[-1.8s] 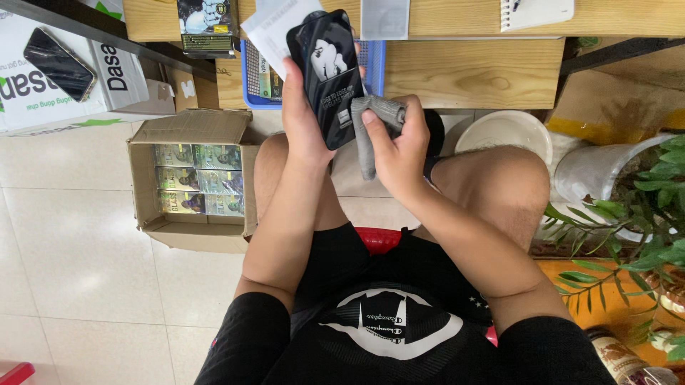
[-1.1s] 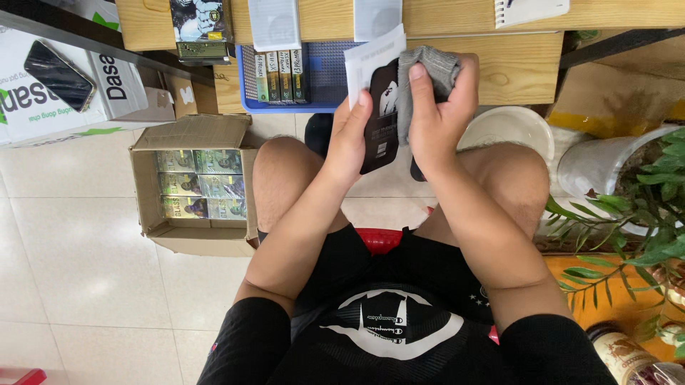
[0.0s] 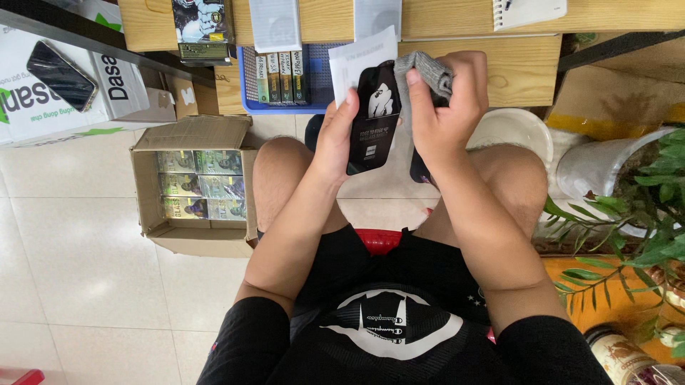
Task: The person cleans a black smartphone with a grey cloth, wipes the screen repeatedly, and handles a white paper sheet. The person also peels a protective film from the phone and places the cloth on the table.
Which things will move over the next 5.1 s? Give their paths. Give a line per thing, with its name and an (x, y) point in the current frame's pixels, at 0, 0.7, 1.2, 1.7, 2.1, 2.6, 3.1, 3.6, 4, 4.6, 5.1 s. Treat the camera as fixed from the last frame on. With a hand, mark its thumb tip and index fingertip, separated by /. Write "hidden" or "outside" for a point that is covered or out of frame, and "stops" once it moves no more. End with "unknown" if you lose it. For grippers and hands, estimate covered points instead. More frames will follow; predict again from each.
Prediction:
black glass screen protector with gorilla print: (374, 118) (374, 123) (354, 104) (317, 82) (371, 113) (372, 123) (355, 103) (329, 89) (333, 96) (370, 108) (354, 72)
grey cleaning cloth: (421, 81) (414, 80) (373, 110) (342, 156) (417, 77) (383, 98) (348, 138) (332, 175) (408, 115) (410, 71) (366, 107)
white paper sleeve: (355, 64) (366, 65) (327, 47) (263, 33) (357, 57) (362, 61) (323, 48) (277, 41) (284, 42) (351, 52) (320, 46)
left hand: (353, 92)/(383, 82) (365, 93)/(388, 84) (327, 72)/(372, 61) (272, 57)/(324, 28) (350, 82)/(387, 87) (360, 87)/(386, 89) (323, 71)/(384, 69) (285, 61)/(356, 41) (284, 65)/(354, 41) (346, 78)/(391, 66) (324, 74)/(374, 70)
right hand: (417, 69)/(434, 69) (405, 74)/(423, 73) (369, 104)/(385, 95) (337, 143)/(349, 138) (419, 65)/(433, 61) (373, 86)/(384, 76) (347, 121)/(342, 120) (343, 155)/(328, 158) (403, 107)/(416, 114) (419, 85)/(427, 54) (352, 137)/(334, 116)

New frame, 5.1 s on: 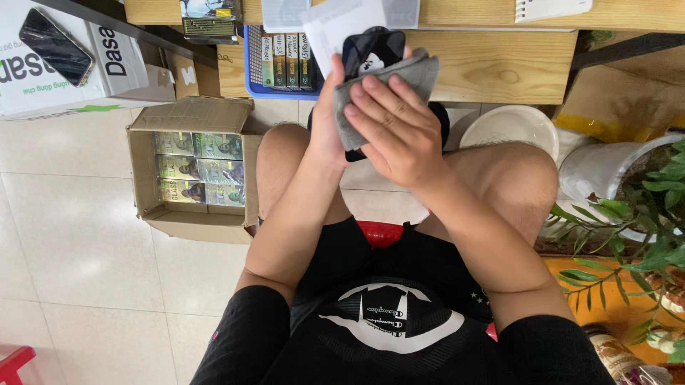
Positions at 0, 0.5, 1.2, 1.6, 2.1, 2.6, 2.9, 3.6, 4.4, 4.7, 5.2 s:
black glass screen protector with gorilla print: (371, 59) (317, 63) (397, 109) (373, 143) (355, 69) (329, 65) (322, 65) (338, 83) (367, 98) (380, 98) (381, 98)
grey cleaning cloth: (383, 96) (345, 137) (437, 57) (401, 79) (370, 102) (350, 130) (339, 158) (419, 106) (439, 75) (447, 63) (416, 65)
white paper sleeve: (337, 28) (259, 16) (382, 56) (354, 50) (311, 25) (269, 15) (254, 13) (280, 19) (330, 33) (348, 32) (348, 31)
left hand: (339, 59)/(393, 58) (273, 37)/(341, 9) (380, 83)/(406, 62) (360, 76)/(388, 63) (316, 50)/(386, 44) (286, 36)/(347, 9) (271, 31)/outside (285, 46)/(357, 23) (326, 61)/(392, 45) (346, 61)/(407, 51) (352, 52)/(388, 57)
right hand: (366, 127)/(349, 104) (339, 155)/(324, 149) (456, 74)/(461, 41) (385, 115)/(376, 77) (351, 143)/(336, 115) (338, 166)/(325, 149) (339, 176)/(327, 168) (443, 92)/(439, 104) (460, 69)/(455, 86) (465, 65)/(460, 56) (418, 82)/(421, 55)

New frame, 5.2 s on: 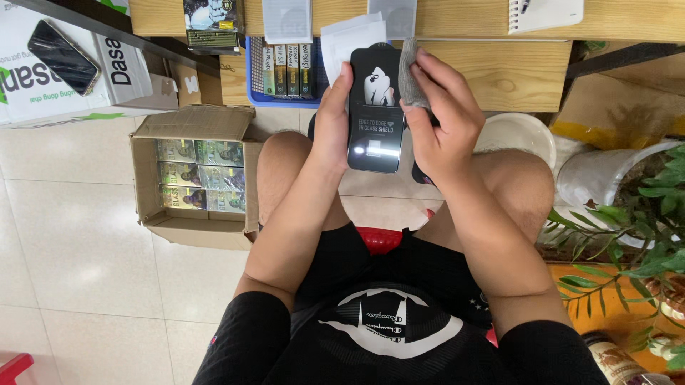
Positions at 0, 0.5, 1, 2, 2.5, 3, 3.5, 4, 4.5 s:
black glass screen protector with gorilla print: (377, 108) (336, 79) (315, 70) (314, 62) (315, 64) (340, 85) (375, 88) (397, 98) (389, 116)
grey cleaning cloth: (409, 77) (367, 120) (376, 135) (365, 130) (391, 106) (375, 118) (385, 125) (414, 112) (436, 84)
white paper sleeve: (345, 45) (287, 29) (263, 26) (248, 41) (288, 51) (294, 49) (363, 48) (395, 58) (403, 71)
left hand: (348, 64)/(383, 69) (295, 46)/(334, 40) (271, 47)/(313, 17) (276, 62)/(269, 25) (284, 42)/(283, 25) (307, 48)/(292, 21) (371, 71)/(351, 32) (402, 94)/(390, 42) (398, 100)/(409, 60)
right hand: (411, 93)/(414, 67) (373, 133)/(369, 112) (375, 139)/(373, 119) (380, 118)/(393, 144) (399, 111)/(397, 107) (387, 115)/(377, 103) (395, 105)/(387, 92) (415, 94)/(416, 85) (444, 73)/(442, 70)

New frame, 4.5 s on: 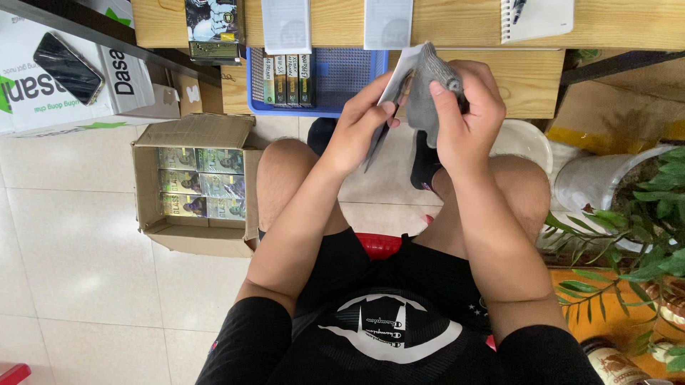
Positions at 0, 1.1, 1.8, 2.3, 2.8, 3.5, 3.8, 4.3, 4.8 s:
black glass screen protector with gorilla print: (385, 123) (371, 142) (330, 69) (384, 132) (359, 76) (323, 75) (320, 77) (347, 95) (360, 104)
grey cleaning cloth: (430, 92) (430, 95) (342, 150) (428, 76) (365, 115) (342, 149) (353, 194) (440, 101) (439, 97)
white paper sleeve: (398, 79) (376, 45) (278, 24) (380, 69) (330, 39) (270, 26) (263, 29) (317, 25) (346, 29)
left hand: (393, 108)/(404, 69) (368, 92)/(385, 79) (291, 50)/(345, 21) (380, 90)/(400, 74) (325, 69)/(387, 56) (283, 54)/(341, 22) (278, 53)/(332, 18) (303, 65)/(373, 47) (323, 72)/(387, 60)
right hand: (437, 81)/(436, 79) (384, 122)/(372, 88) (350, 166)/(333, 157) (410, 86)/(417, 64) (351, 145)/(335, 123) (336, 169)/(319, 159) (369, 172)/(356, 162) (474, 67)/(463, 60) (455, 69)/(458, 60)

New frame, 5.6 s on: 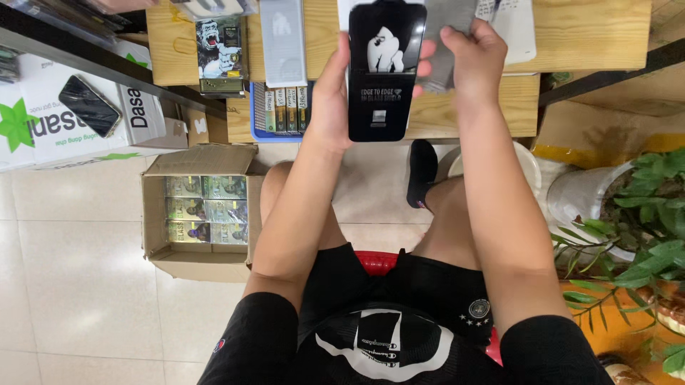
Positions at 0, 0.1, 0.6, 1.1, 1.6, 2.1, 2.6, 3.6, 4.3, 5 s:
black glass screen protector with gorilla print: (382, 71) (380, 59) (355, 62) (365, 64) (366, 55) (375, 61) (407, 95) (420, 93) (480, 69) (482, 70)
grey cleaning cloth: (441, 45) (440, 35) (429, 33) (427, 13) stops
white paper sleeve: (345, 15) (339, 4) outside outside (331, 5) (344, 4) (405, 31) (381, 89) (391, 101) (401, 121)
left hand: (342, 40)/(409, 33) (341, 30)/(408, 18) (319, 29)/(380, 20) (326, 31)/(393, 30) (327, 26)/(391, 18) (340, 27)/(403, 27) (393, 51)/(428, 70) (395, 62)/(392, 74) (399, 66)/(404, 74) (414, 107)/(413, 109)
right hand: (441, 32)/(446, 28) (442, 34)/(444, 36) (436, 45)/(456, 13) (384, 97)/(389, 101) (392, 93)/(404, 101) (402, 62)/(407, 85) (465, 45)/(454, 0) (470, 19)/(439, 24) outside (566, 0)/outside

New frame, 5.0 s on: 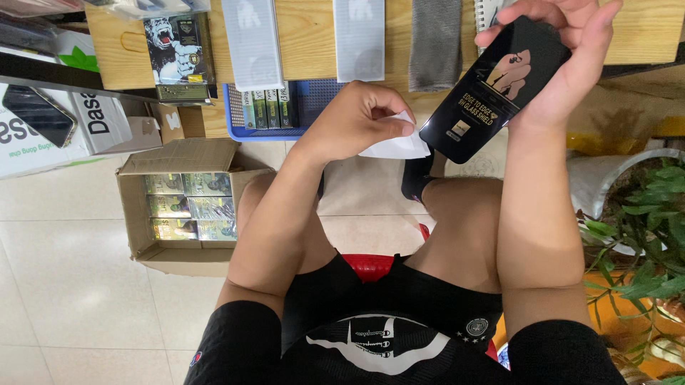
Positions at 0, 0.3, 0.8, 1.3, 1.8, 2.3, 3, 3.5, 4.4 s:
black glass screen protector with gorilla print: (495, 90) (493, 90) (495, 87) (489, 88) (478, 88) (480, 90) (423, 73) (386, 102) (371, 57)
white paper sleeve: (396, 143) (396, 148) (393, 163) (399, 167) (403, 165) (408, 158) (400, 125) (385, 107) (372, 59)
left hand: (411, 128)/(410, 130) (413, 133)/(413, 133) (424, 136)/(421, 140) (432, 135)/(418, 147) (433, 128)/(422, 137) (419, 112)/(418, 111) (394, 76)/(395, 79) (365, 53)/(370, 56) (360, 50)/(344, 43)
right hand: (611, 13)/outside (608, 14)/(526, 9) (608, 12)/(529, 4) (605, 10)/outside (587, 13)/(518, 5) (592, 12)/(522, 3) (464, 41)/(432, 42) (398, 72)/(401, 43) (379, 97)/(396, 51)

